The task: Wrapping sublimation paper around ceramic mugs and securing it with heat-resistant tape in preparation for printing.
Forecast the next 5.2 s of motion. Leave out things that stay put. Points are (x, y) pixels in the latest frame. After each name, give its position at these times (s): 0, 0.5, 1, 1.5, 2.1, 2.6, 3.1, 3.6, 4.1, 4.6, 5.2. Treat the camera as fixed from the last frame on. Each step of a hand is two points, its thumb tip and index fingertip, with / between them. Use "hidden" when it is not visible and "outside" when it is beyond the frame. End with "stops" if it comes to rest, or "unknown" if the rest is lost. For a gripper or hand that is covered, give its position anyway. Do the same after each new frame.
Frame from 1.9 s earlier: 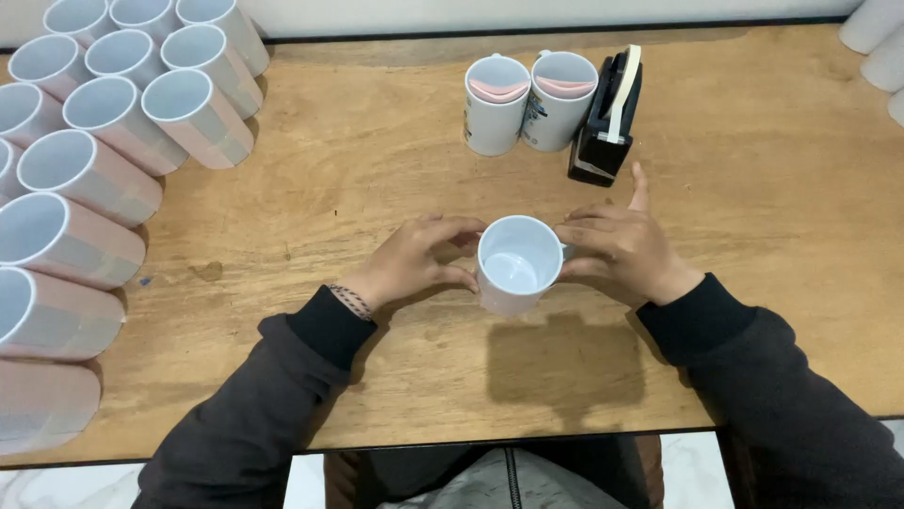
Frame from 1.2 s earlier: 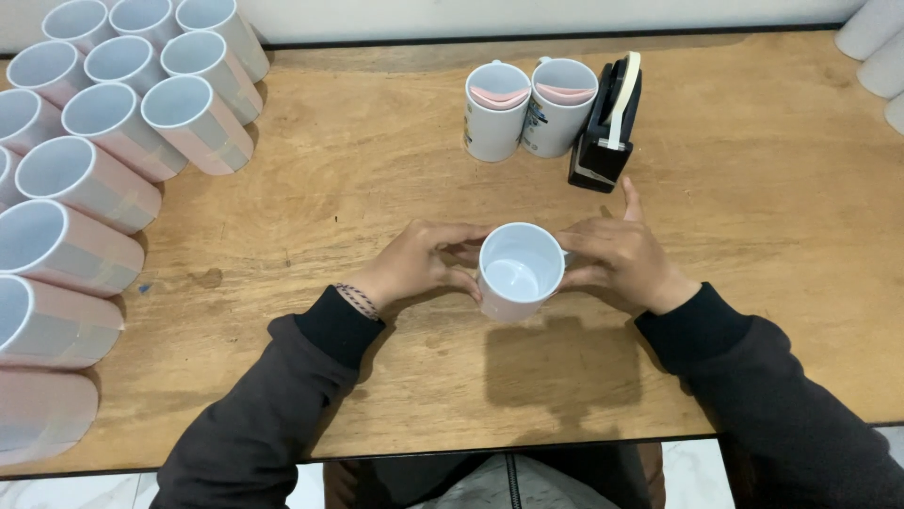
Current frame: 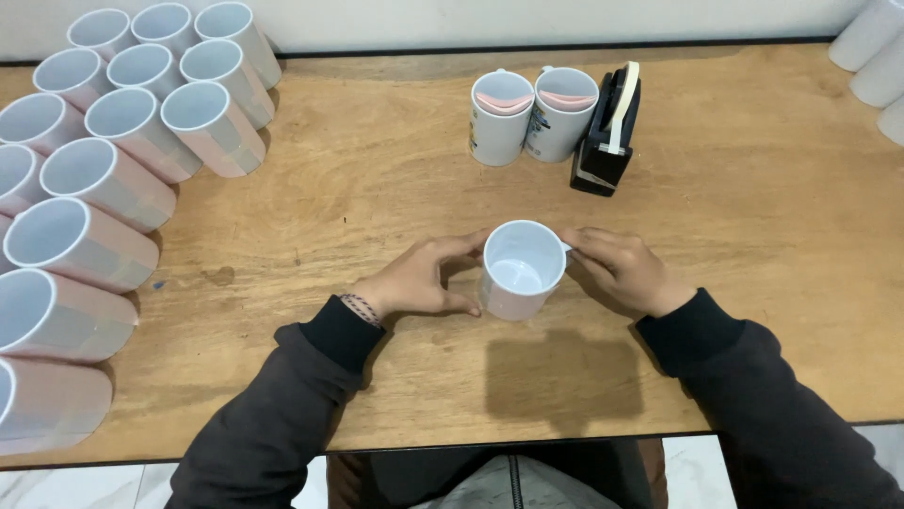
white ceramic mug: (523, 270) (530, 247) (528, 255) (531, 265) (532, 269) (526, 273) (523, 282) (525, 284) (530, 289) (523, 322) (498, 269)
left hand: (487, 313)/(503, 225) (485, 323)/(475, 196) (483, 331)/(476, 208) (506, 326)/(503, 312) (504, 319)/(505, 315) (500, 321)/(498, 318) (500, 332)/(502, 327) (496, 335)/(500, 331) (501, 347)/(502, 344) (464, 315)/(494, 269) (448, 273)/(478, 262)
right hand: (570, 251)/(553, 235) (582, 222)/(566, 193) (576, 231)/(559, 200) (573, 248)/(559, 222) (571, 253)/(555, 226) (562, 262)/(546, 241) (557, 265)/(535, 245) (568, 272)/(538, 257) (575, 268)/(548, 246) (551, 310)/(532, 326) (480, 327)/(467, 331)

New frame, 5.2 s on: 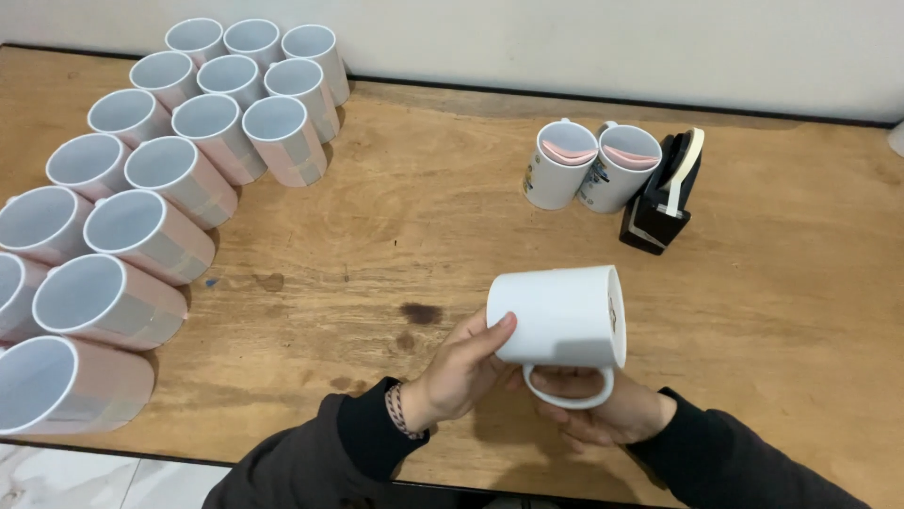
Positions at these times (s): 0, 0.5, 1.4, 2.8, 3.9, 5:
white ceramic mug: (557, 320) (537, 332) (564, 362) (566, 386) (572, 369) (588, 363)
pink sublimation paper sheet: hidden (618, 154) (642, 135) (546, 358) (577, 365) (590, 362)
left hand: (511, 320)/(538, 310) (499, 305)/(533, 302) (534, 332)/(562, 339) (534, 367)/(558, 348) (539, 371)/(563, 356) (579, 381)/(590, 348)
right hand: (530, 374)/(514, 376) (617, 158)/(620, 147) (677, 114)/(668, 115) (550, 335)/(529, 319) (624, 391)/(619, 340) (623, 401)/(622, 347)

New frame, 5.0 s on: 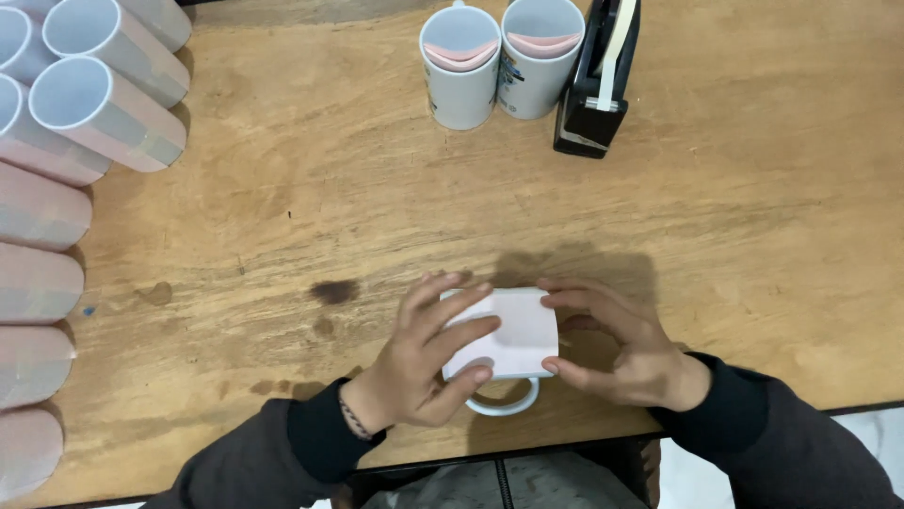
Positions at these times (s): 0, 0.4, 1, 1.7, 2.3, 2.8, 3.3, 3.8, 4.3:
left hand: (486, 367)/(497, 323) (502, 363)/(514, 331) (506, 362)/(516, 329) (506, 363)/(517, 329) (509, 364)/(516, 331) (509, 364)/(516, 331) (509, 365)/(516, 330) (508, 370)/(515, 335) (501, 367)/(512, 333)
right hand: (551, 367)/(544, 306) (547, 367)/(547, 304) (547, 369)/(552, 301) (547, 369)/(551, 302) (546, 370)/(551, 303) (548, 372)/(551, 302) (597, 321)/(592, 244) (622, 98)/(614, 97) (626, 90)/(628, 91)

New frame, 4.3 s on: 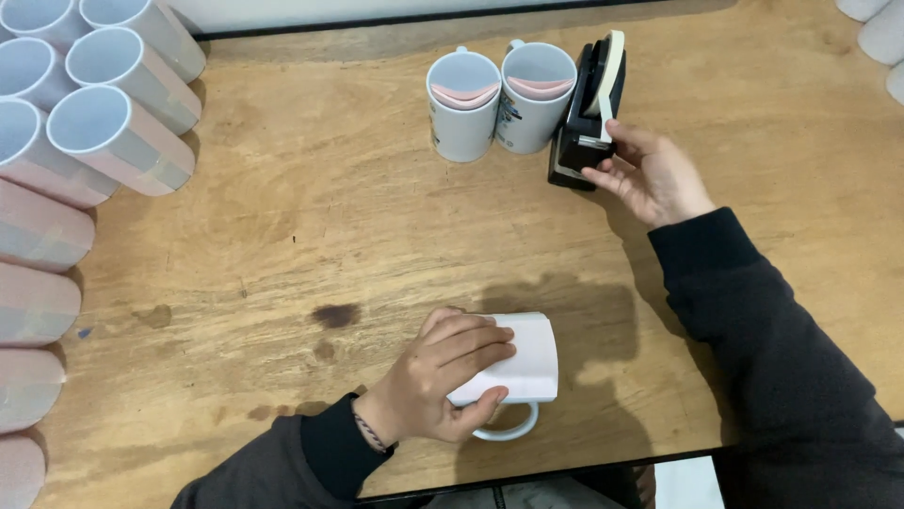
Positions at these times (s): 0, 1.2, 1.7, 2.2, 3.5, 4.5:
strip of heat-resistant tape: (606, 120) (525, 306) (513, 319) (565, 253) (601, 280) (522, 304)
right hand: (614, 129)/(616, 130) (531, 310)/(524, 315) (519, 312)/(514, 325) (559, 325)/(567, 256) (547, 397)/(609, 282) (530, 304)/(527, 311)

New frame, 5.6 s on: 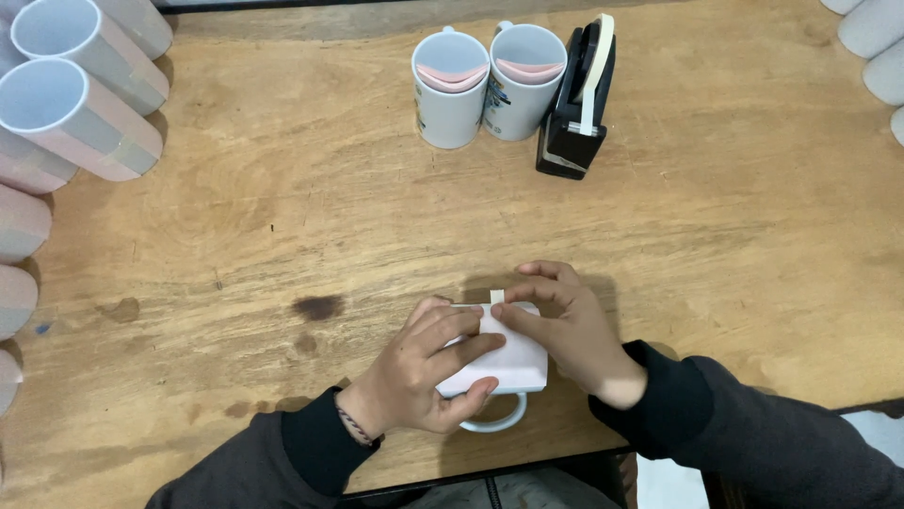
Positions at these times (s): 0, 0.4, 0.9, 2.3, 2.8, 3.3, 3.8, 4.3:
white ceramic mug: (493, 351) (494, 351) (496, 352) (484, 326) (432, 334) (436, 329) (438, 329) (442, 323)
pink sublimation paper sheet: (499, 355) (500, 355) (499, 356) (486, 331) (434, 342) (440, 336) (441, 338) (445, 332)
strip of heat-resistant tape: (497, 305) (492, 312) (497, 318) (509, 280) (454, 279) stops
left hand: (497, 380)/(500, 341) (496, 378)/(503, 343) (497, 381)/(505, 340) (457, 380)/(452, 326) (404, 395)/(400, 339) (417, 395)/(406, 337) stops
right hand: (499, 310)/(504, 306) (490, 301)/(493, 302) (512, 336)/(498, 309) (547, 413)/(576, 310) (519, 439)/(539, 308) (516, 416)/(533, 307) (513, 413)/(528, 306) (519, 403)/(530, 289)

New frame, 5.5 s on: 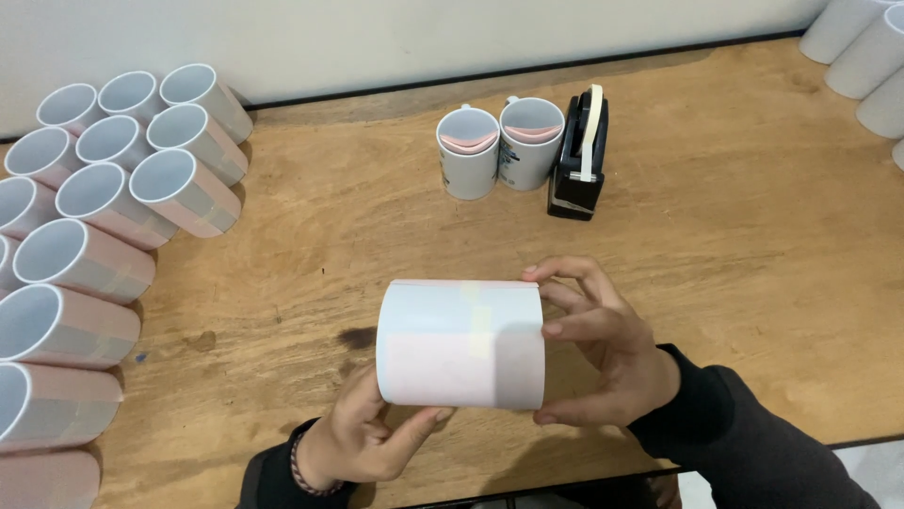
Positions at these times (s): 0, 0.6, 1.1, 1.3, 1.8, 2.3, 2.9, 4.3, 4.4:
white ceramic mug: (460, 344) (456, 331) (462, 335) (462, 330) (459, 318) (438, 314) (445, 320) (432, 308) (431, 312)
pink sublimation paper sheet: (463, 363) (457, 341) (464, 345) (463, 340) (462, 325) (443, 318) (454, 322) (435, 309) (434, 313)
strip of heat-resistant tape: (480, 327) (473, 299) (480, 303) (478, 298) (474, 286) (451, 279) (463, 290) (441, 268) (439, 271)
left hand: (441, 407)/(443, 396) (442, 393)/(442, 365) (445, 395)/(444, 370) (446, 395)/(444, 360) (443, 373)/(448, 330) (433, 364)/(435, 341) (441, 370)/(447, 343) (421, 368)/(414, 311) (414, 369)/(411, 314)
right hand: (540, 420)/(547, 335) (543, 405)/(535, 305) (542, 390)/(541, 308) (541, 389)/(538, 301) (518, 373)/(520, 264) (611, 188)/(622, 174) (583, 177)/(588, 177) (576, 189)/(575, 195) (575, 188)/(577, 197)

